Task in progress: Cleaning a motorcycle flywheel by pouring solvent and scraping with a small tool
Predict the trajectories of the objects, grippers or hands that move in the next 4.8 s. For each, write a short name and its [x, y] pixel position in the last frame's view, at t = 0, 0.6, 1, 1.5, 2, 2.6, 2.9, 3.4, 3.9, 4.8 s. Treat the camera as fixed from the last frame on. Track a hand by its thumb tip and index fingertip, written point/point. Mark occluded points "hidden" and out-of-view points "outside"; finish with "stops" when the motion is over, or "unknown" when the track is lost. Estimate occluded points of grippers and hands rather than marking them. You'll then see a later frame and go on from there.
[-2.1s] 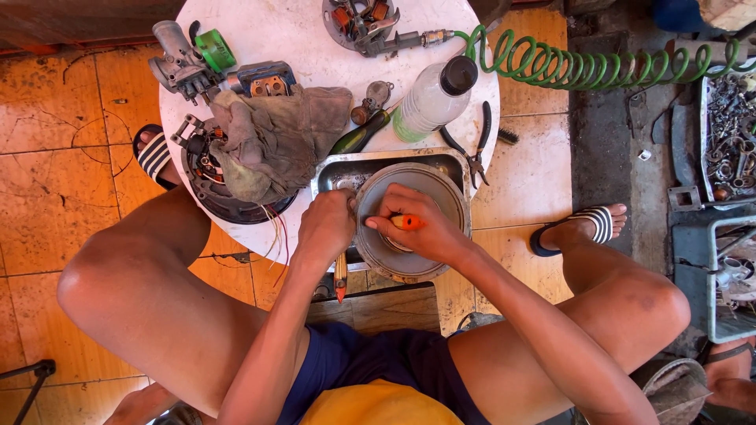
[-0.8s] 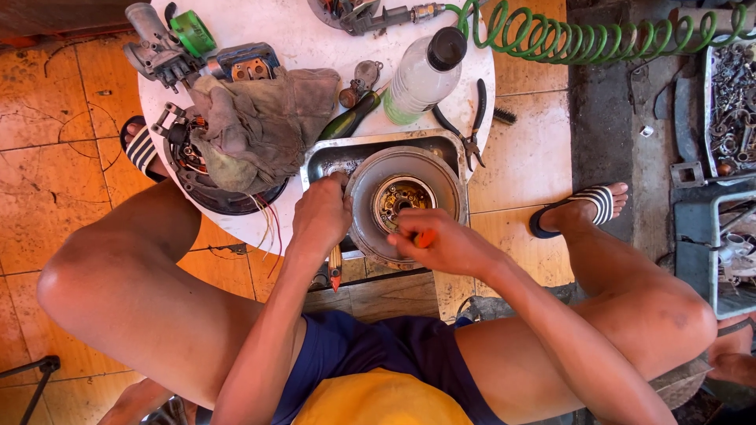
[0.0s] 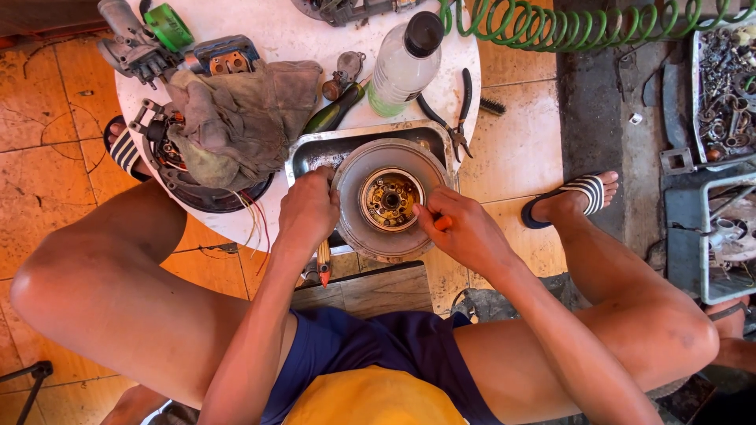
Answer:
small brush with orange-tipped wooden handle: [438, 221] [476, 200] [494, 201] [488, 206] [489, 212] [472, 249] [468, 255] [455, 270] [462, 258] [473, 171]
right hand: [417, 210]/[442, 230] [456, 181]/[475, 203] [476, 183]/[480, 205] [465, 190]/[478, 211] [467, 194]/[483, 216] [455, 233]/[469, 255] [446, 234]/[466, 258] [432, 247]/[452, 273] [440, 235]/[455, 262] [461, 144]/[464, 172]

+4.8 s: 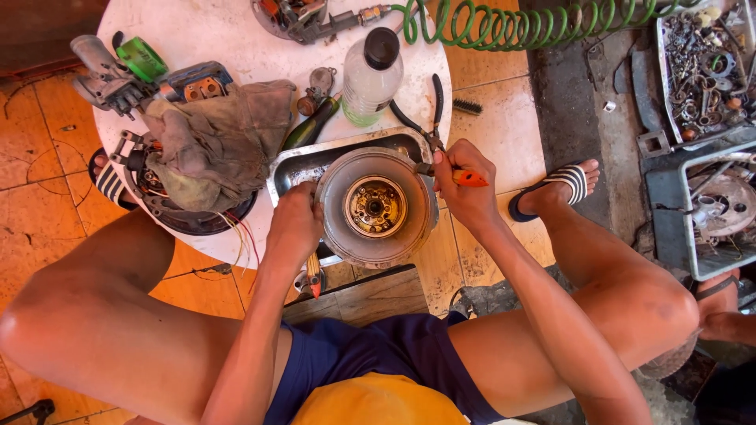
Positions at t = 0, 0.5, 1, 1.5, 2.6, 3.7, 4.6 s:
small brush with orange-tipped wooden handle: [452, 175] [412, 154] [400, 145] [373, 156] [328, 178] [320, 208] [324, 246]
left hand: [316, 207]/[318, 193] [316, 206]/[320, 190] [319, 206]/[321, 191] [319, 211]/[321, 194] [296, 213]/[304, 189] [288, 207]/[292, 183] [287, 192]/[290, 187]
right hand: [439, 150]/[444, 176] [395, 131]/[398, 154] [375, 123]/[387, 150] [347, 134]/[369, 157] [302, 170]/[334, 176] [294, 218]/[324, 214] [302, 245]/[327, 247]

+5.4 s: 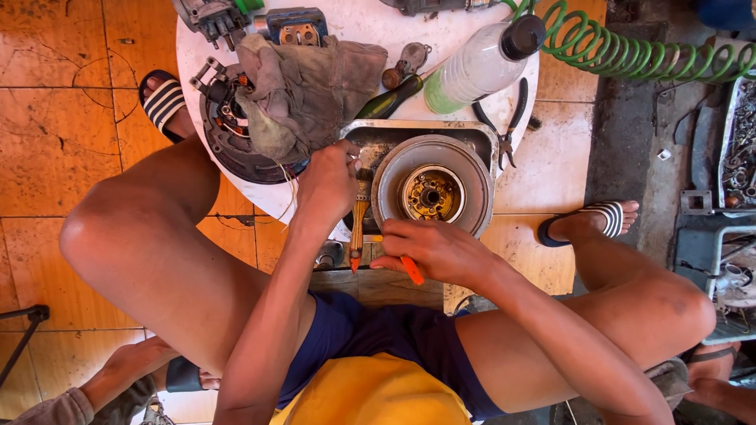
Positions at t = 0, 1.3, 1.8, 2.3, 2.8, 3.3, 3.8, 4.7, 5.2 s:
small brush with orange-tipped wooden handle: [405, 260] [426, 310] [444, 310] [464, 275] [414, 184] [381, 184] [383, 185] [389, 189] [402, 153]
left hand: [357, 164]/[355, 157] [364, 171]/[365, 166] [364, 172]/[362, 168] [366, 174]/[366, 168] [356, 167]/[356, 161] [347, 154]/[351, 149] [345, 149]/[348, 144] [346, 151]/[348, 147] [351, 156]/[350, 149]
right hand: [379, 262]/[407, 262] [409, 297]/[414, 300] [424, 302]/[431, 305] [435, 271]/[438, 273] [394, 192]/[407, 181] [376, 206]/[388, 193] [379, 208]/[387, 196] [385, 189]/[382, 186] [391, 154]/[402, 150]

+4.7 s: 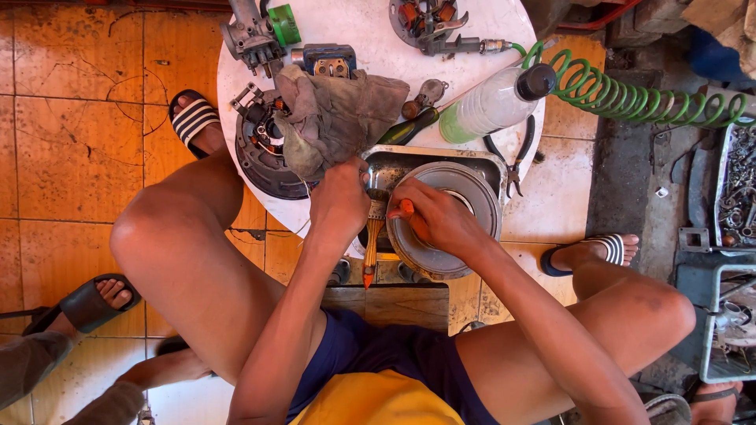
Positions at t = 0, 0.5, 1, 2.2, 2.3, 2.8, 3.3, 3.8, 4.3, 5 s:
small brush with orange-tipped wooden handle: [402, 209] [414, 176] [424, 168] [414, 182] [415, 185] [411, 199] [413, 198] [414, 216] [448, 188] [431, 171]
left hand: [361, 173]/[362, 169] [365, 177]/[364, 171] [372, 181]/[370, 176] [375, 192]/[375, 182] [374, 196]/[375, 184] [373, 191]/[373, 182] [373, 193]/[373, 185] [376, 189]/[375, 187] [377, 190]/[375, 182] [374, 194]/[372, 189]
right hand: [398, 209]/[395, 206] [404, 177]/[414, 174] [409, 174]/[426, 170] [402, 181]/[410, 173] [398, 190]/[407, 183] [394, 203]/[399, 199] [398, 202]/[401, 199] [398, 224]/[398, 219] [428, 192]/[430, 189] [421, 168]/[424, 163]

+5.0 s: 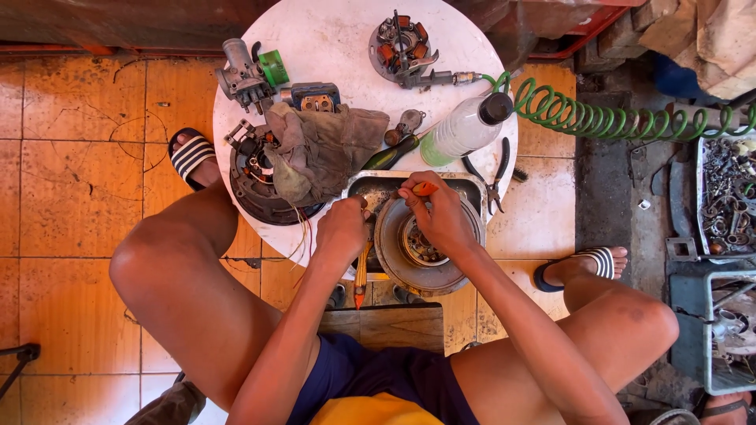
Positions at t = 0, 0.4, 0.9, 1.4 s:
small brush with orange-tipped wooden handle: [415, 191] [403, 195] [400, 204] [398, 218]
right hand: [405, 188]/[407, 184] [391, 199]/[396, 194] [387, 212]/[393, 207] [388, 222]/[386, 217]

